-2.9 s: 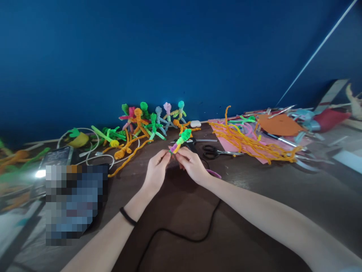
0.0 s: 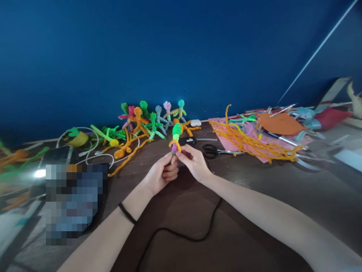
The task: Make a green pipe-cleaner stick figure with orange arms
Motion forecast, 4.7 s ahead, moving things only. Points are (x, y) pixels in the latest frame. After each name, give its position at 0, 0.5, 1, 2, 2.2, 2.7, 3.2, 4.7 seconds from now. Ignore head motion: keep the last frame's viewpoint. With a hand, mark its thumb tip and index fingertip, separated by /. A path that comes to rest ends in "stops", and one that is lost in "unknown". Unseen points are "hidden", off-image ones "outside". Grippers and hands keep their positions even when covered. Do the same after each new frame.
left hand: (173, 153)/(171, 164) (175, 154)/(174, 163) (175, 158)/(173, 154) (177, 156)/(175, 147) (178, 157)/(178, 147) (177, 154)/(174, 152) (171, 151)/(170, 153) (175, 154)/(177, 160)
right hand: (177, 153)/(175, 154) (179, 151)/(178, 160) (178, 152)/(177, 159) (179, 152)/(177, 152) (179, 151)/(175, 152) (178, 153)/(175, 155) (178, 155)/(175, 138) (180, 151)/(181, 155)

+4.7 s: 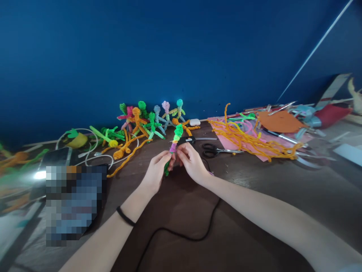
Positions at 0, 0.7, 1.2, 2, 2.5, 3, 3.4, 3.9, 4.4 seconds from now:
left hand: (173, 155)/(174, 160) (174, 156)/(173, 162) (175, 160)/(170, 165) (172, 160)/(171, 161) (169, 153)/(172, 159) (174, 153)/(174, 160) (174, 155)/(171, 164) (178, 163)/(170, 169) (173, 156)/(178, 162)
right hand: (177, 151)/(179, 155) (175, 150)/(167, 145) (177, 152)/(166, 151) (176, 153)/(170, 152) (175, 153)/(169, 148) (177, 151)/(170, 157) (177, 154)/(171, 153) (179, 157)/(173, 155) (178, 153)/(176, 154)

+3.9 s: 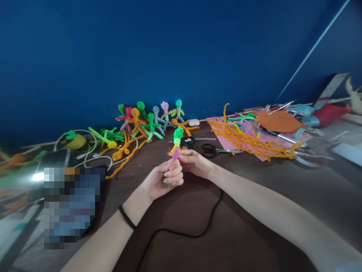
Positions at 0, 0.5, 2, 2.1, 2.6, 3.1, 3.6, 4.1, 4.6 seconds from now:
left hand: (177, 164)/(169, 171) (172, 156)/(177, 163) (174, 159)/(169, 165) (174, 159)/(169, 166) (173, 156)/(171, 159) (171, 155)/(173, 163) (171, 154)/(172, 160) (174, 160)/(170, 164) (172, 158)/(174, 164)

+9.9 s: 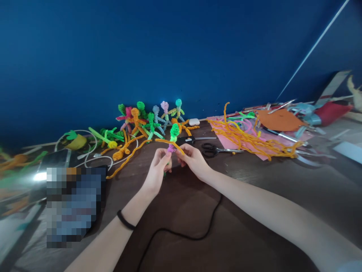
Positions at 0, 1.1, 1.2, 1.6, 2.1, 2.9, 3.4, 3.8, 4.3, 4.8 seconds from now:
left hand: (170, 152)/(169, 158) (173, 154)/(170, 157) (173, 155)/(167, 156) (170, 155)/(168, 161) (167, 152)/(166, 157) (172, 156)/(172, 161) (173, 154)/(177, 162) (170, 158)/(173, 159) (171, 157)/(169, 161) (170, 155)/(172, 162)

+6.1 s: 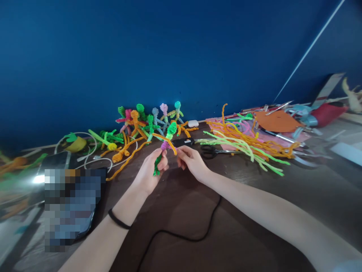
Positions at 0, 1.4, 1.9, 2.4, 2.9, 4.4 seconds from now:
green pipe-cleaner figure with orange arms and purple torso: (165, 145) (172, 148) (169, 147) (175, 153) (174, 150) (172, 152)
left hand: (163, 149)/(164, 157) (167, 157)/(165, 155) (166, 151)/(169, 161) (174, 156)/(174, 163) (172, 159)/(166, 154) (172, 156)/(174, 162)

